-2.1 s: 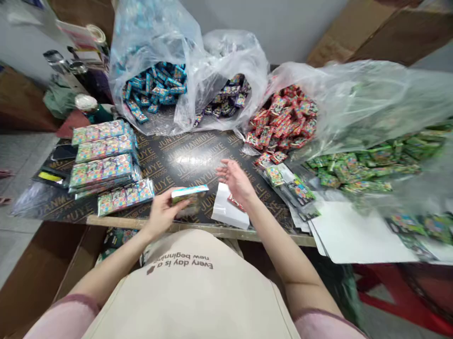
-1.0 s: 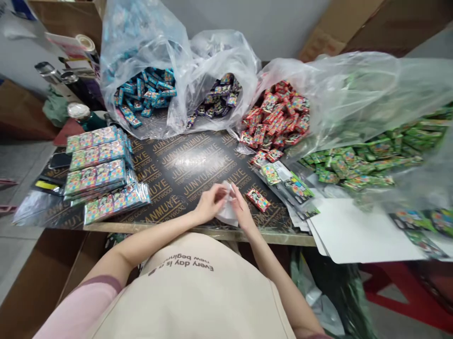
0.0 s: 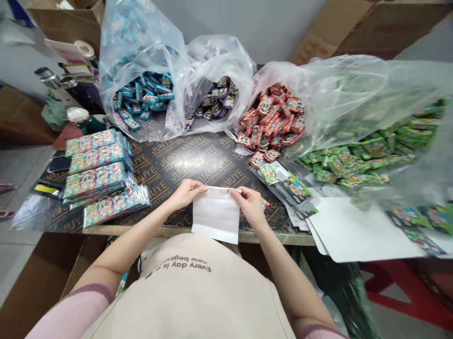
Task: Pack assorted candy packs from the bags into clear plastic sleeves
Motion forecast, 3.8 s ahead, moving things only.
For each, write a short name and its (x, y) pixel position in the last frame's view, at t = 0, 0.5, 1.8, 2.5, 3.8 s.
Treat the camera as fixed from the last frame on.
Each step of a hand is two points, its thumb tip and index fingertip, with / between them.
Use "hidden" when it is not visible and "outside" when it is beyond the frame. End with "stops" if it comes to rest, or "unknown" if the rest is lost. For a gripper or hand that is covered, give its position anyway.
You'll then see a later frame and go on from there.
white paper slip: (216, 214) (212, 211) (210, 192) (211, 196) (212, 192)
left hand: (208, 189)/(202, 197) (204, 187)/(200, 190) (207, 188)/(206, 190) (207, 187)/(204, 187) (210, 187)/(208, 190)
right hand: (231, 191)/(234, 199) (231, 189)/(235, 198) (220, 188)/(222, 192) (224, 187)/(222, 193) (222, 187)/(216, 189)

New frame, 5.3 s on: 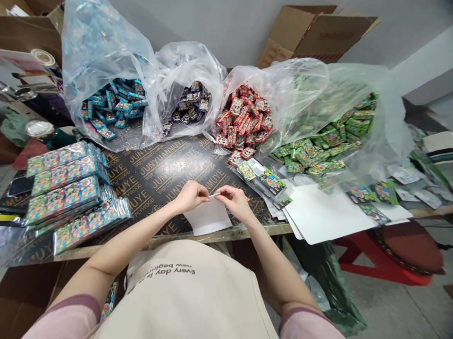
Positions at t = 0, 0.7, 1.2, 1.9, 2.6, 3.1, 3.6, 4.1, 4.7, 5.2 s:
white paper slip: (208, 216) (203, 217) (207, 211) (210, 213) (222, 208) stops
red candy pack: (239, 198) (239, 198) (239, 198) (239, 198) (224, 194) stops
clear sleeve with green header: (266, 179) (266, 179) (266, 179) (266, 179) (266, 179) (267, 180) (182, 203) (167, 197) (168, 203) (168, 204)
left hand: (211, 200)/(209, 202) (209, 200)/(208, 203) (202, 194)/(201, 197) (202, 192)/(199, 194) (213, 189)/(210, 190) (195, 190)/(194, 183) (176, 171)/(201, 184) (172, 196)/(183, 186) (173, 203)/(184, 187) (178, 202)/(183, 187)
right hand: (215, 196)/(214, 195) (213, 197)/(215, 199) (224, 189)/(223, 192) (209, 189)/(208, 184) (225, 196)/(227, 185) (260, 185)/(261, 183) (204, 198)/(190, 195) (171, 189)/(179, 182) (175, 197)/(179, 192) (174, 198)/(177, 194)

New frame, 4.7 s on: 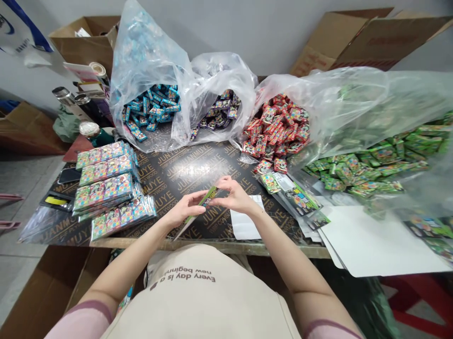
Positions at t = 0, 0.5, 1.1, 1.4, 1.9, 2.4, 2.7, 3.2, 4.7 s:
clear sleeve with green header: (199, 208) (199, 209) (204, 203) (206, 204) (198, 218) (198, 200) (199, 197) (203, 206) (205, 220)
left hand: (206, 209)/(214, 194) (210, 208)/(213, 194) (205, 221)/(211, 201) (205, 220)/(212, 197) (205, 211)/(208, 207) (196, 191)/(196, 193) (200, 194)/(198, 197) (201, 207)/(199, 201) (200, 200)/(198, 203)
right hand: (206, 204)/(209, 199) (205, 204)/(207, 200) (208, 217)/(203, 212) (209, 210)/(203, 211) (205, 200)/(200, 189) (205, 186)/(203, 178) (206, 202)/(202, 191) (207, 215)/(205, 203) (213, 199)/(210, 198)

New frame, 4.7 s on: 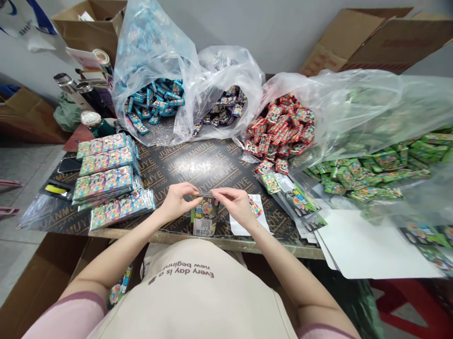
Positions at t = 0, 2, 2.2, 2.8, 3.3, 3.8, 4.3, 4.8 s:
clear sleeve with green header: (205, 215) (195, 202) stops
plastic bag of blue candy: (154, 85) (154, 69) (157, 68) (157, 70) (158, 77) (159, 76) (157, 74) (161, 84)
left hand: (200, 195)/(198, 198) (183, 130)/(180, 126) (178, 116)/(176, 113) (174, 106)/(171, 111) (179, 122)/(176, 122) (175, 119)/(175, 119) (169, 102)/(170, 107) (186, 136)/(186, 132)
right hand: (214, 195)/(211, 193) (202, 84)/(203, 86) (196, 83)/(197, 83) (185, 117)/(179, 116) (195, 121)/(193, 123) (190, 118)/(188, 119) (181, 113)/(180, 116) (188, 118)/(192, 118)

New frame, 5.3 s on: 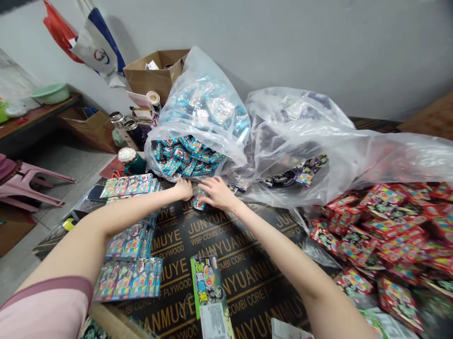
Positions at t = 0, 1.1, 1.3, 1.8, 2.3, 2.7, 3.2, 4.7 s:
plastic bag of purple candy: (301, 149) (301, 149) (301, 149) (301, 149) (295, 153) (286, 151) (288, 155) (288, 155)
blue candy pack: (199, 202) (197, 201) (197, 201) (197, 201) (197, 201) (197, 201) (197, 201) (241, 260)
blue candy pack: hidden (209, 194) (209, 194) (211, 200) (212, 201) (213, 202) (216, 206) (214, 224)
left hand: (195, 195)/(195, 188) (187, 109)/(186, 108) (195, 140)/(194, 127) (192, 189)/(189, 175) (271, 200)/(278, 192) (236, 149)/(243, 143) (213, 218)/(211, 200) outside/(226, 311)
right hand: (199, 196)/(198, 184) (228, 124)/(239, 111) (222, 155)/(223, 138) (220, 200)/(220, 194) (320, 135)/(325, 128) (302, 156)/(306, 143) (234, 203)/(239, 185) (264, 269)/(255, 267)

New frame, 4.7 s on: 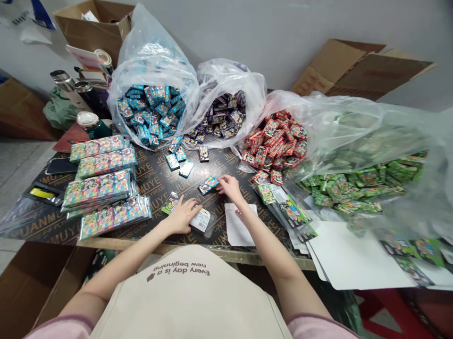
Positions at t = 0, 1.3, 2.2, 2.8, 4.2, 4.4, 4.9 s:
clear sleeve with green header: (193, 215) (187, 192) (188, 197) (185, 201) (188, 189) (184, 196) (183, 193)
purple candy pack: (204, 153) (204, 153) (206, 153) (213, 173) hidden hidden hidden
red candy pack: (260, 177) (260, 177) (260, 177) (260, 177) (260, 177) (262, 177) (218, 191)
left hand: (187, 227)/(202, 207) (195, 202)/(196, 180) (196, 209)/(201, 186) (192, 212)/(199, 191) (197, 200)/(199, 179) (192, 203)/(196, 185) (216, 189)/(214, 183)
right hand: (221, 180)/(216, 183) (212, 197)/(214, 175) (208, 163)/(209, 144) (215, 181)/(212, 163) (236, 178)/(239, 165) (254, 182)/(259, 165) (224, 181)/(211, 181)

